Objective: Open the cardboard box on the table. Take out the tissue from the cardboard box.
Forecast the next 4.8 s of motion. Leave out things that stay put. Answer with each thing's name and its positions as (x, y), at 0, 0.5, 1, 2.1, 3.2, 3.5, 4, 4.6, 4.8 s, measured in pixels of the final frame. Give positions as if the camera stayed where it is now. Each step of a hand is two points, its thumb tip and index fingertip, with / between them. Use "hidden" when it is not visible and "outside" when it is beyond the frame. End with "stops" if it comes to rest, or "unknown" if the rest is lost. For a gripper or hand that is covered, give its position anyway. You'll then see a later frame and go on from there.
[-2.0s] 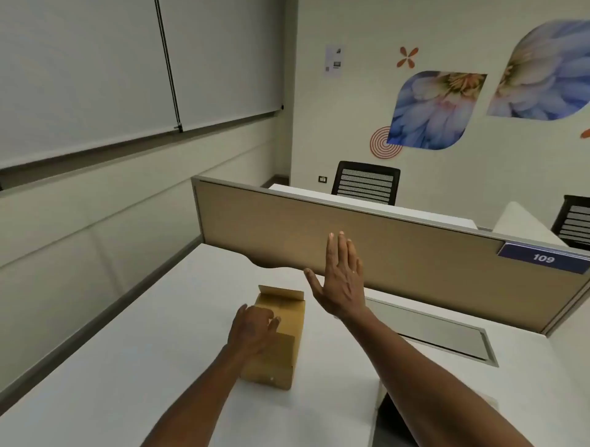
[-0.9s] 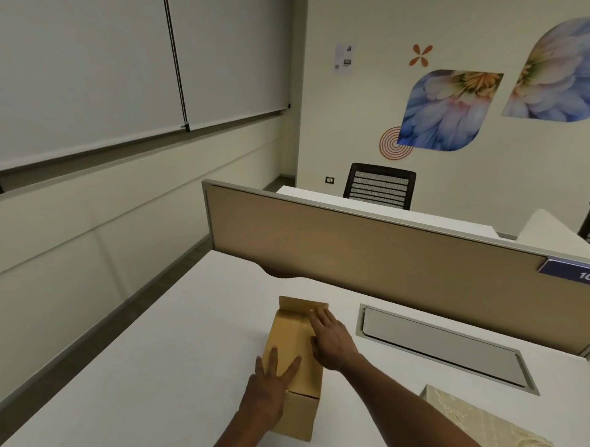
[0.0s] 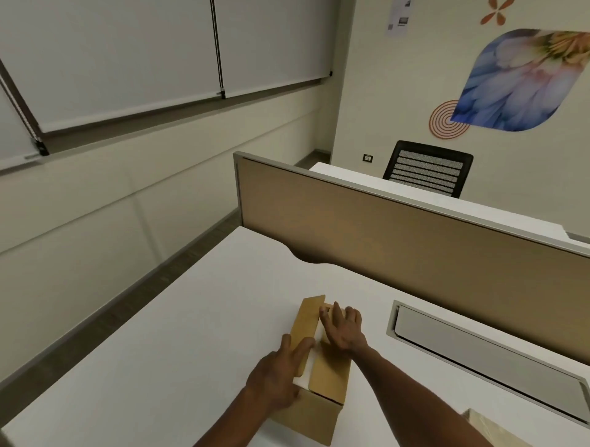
stack of white tissues: (306, 369) (306, 369) (306, 369) (316, 350) (311, 342) (310, 340) (311, 341) (317, 348) (319, 347)
left hand: (305, 391)/(313, 340) (302, 362)/(280, 324) (285, 353)/(266, 332) (282, 359)/(273, 342) (280, 361)/(276, 344) stops
right hand: (320, 315)/(333, 303) (320, 324)/(341, 304) (363, 326)/(370, 309) (314, 343)/(332, 337) (303, 334)/(318, 348) (305, 330)/(323, 344) (303, 335)/(327, 347) (305, 336)/(310, 344) (306, 334)/(311, 341)

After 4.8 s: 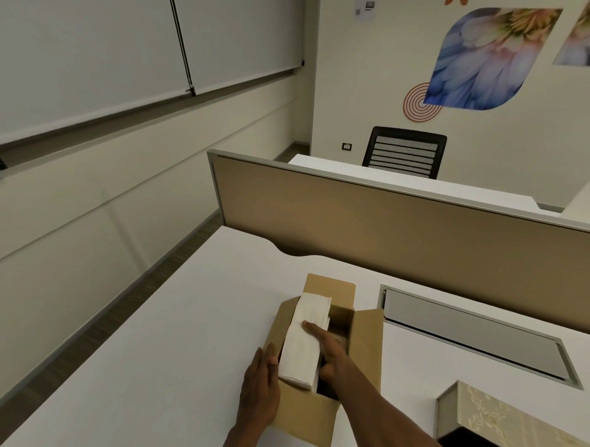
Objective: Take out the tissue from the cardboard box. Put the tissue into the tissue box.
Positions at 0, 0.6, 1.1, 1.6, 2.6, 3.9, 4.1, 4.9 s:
brown cardboard box: (319, 358) (307, 351) stops
stack of white tissues: (304, 341) (321, 331) (332, 356) (382, 370) outside outside outside outside
left hand: (275, 359)/(269, 342) (304, 295)/(312, 303) (328, 309)/(339, 325) (348, 364)/(348, 358) outside/(428, 421) outside outside outside
right hand: (296, 327)/(302, 333) (323, 313)/(318, 314) (343, 325)/(329, 327) (398, 344)/(381, 343) outside/(541, 446) outside outside outside

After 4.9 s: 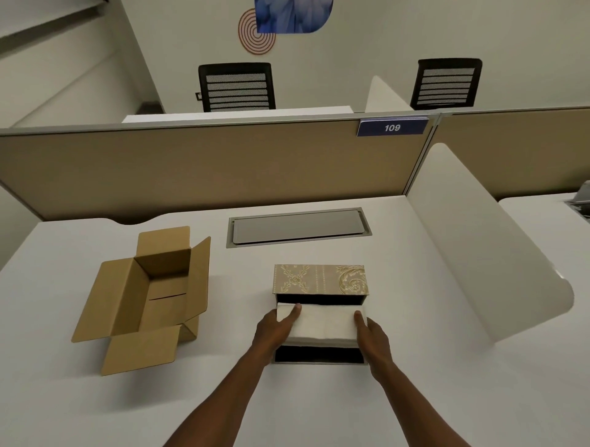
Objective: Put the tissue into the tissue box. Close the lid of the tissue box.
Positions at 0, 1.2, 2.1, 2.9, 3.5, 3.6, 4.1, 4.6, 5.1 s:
left hand: (299, 302)/(295, 312) (293, 310)/(283, 316) (306, 328)/(298, 303) (283, 316)/(274, 312) (284, 318)/(279, 315) (284, 319)/(279, 316) (310, 333)/(309, 316) (308, 339)/(306, 320) (310, 341)/(307, 320)
right hand: (358, 312)/(357, 318) (356, 313)/(358, 316) (329, 330)/(328, 306) (366, 318)/(356, 322) (362, 314)/(361, 314) (360, 316)/(360, 316) (356, 322)/(364, 310) (327, 288)/(336, 257) (317, 292)/(325, 267)

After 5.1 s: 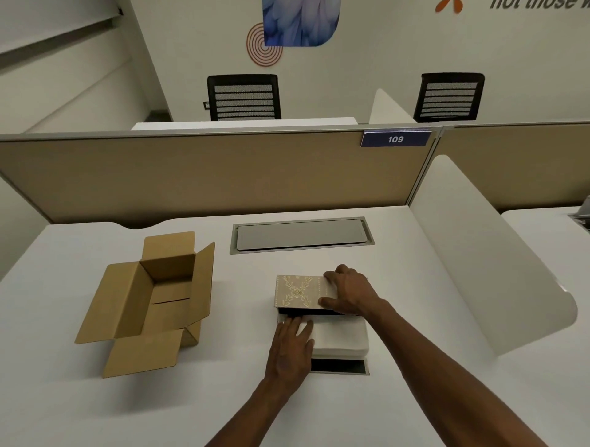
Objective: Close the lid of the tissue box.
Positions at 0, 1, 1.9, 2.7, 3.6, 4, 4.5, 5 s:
beige patterned tissue box: (321, 295) (322, 313) (322, 322) (322, 329) (323, 336) stops
left hand: (312, 349)/(309, 328) (310, 356)/(309, 335) (305, 408)/(296, 362) (296, 391)/(282, 370) (294, 397)/(277, 373) (298, 398)/(281, 364) (310, 375)/(310, 343) (303, 377)/(306, 350)
right hand: (319, 300)/(327, 274) (306, 314)/(321, 302) (304, 327)/(320, 312) (308, 346)/(311, 313) (305, 355)/(311, 323) (305, 362)/(312, 324) (322, 370)/(333, 346) (325, 374)/(336, 350)

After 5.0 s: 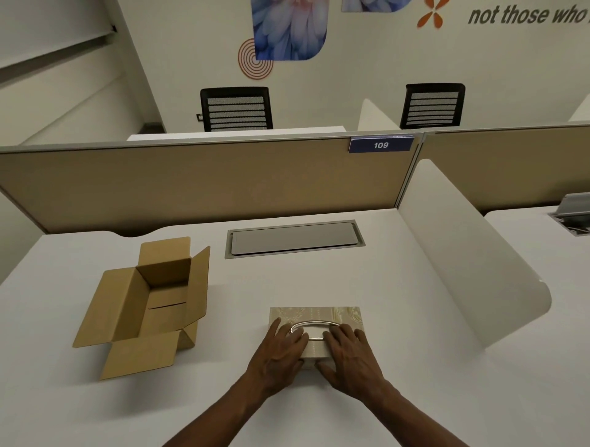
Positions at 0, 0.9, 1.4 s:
left hand: (298, 372)/(301, 347) (300, 351)/(265, 323) (298, 349)/(265, 323)
right hand: (320, 368)/(330, 345) (337, 347)/(367, 324) (336, 344)/(363, 315)

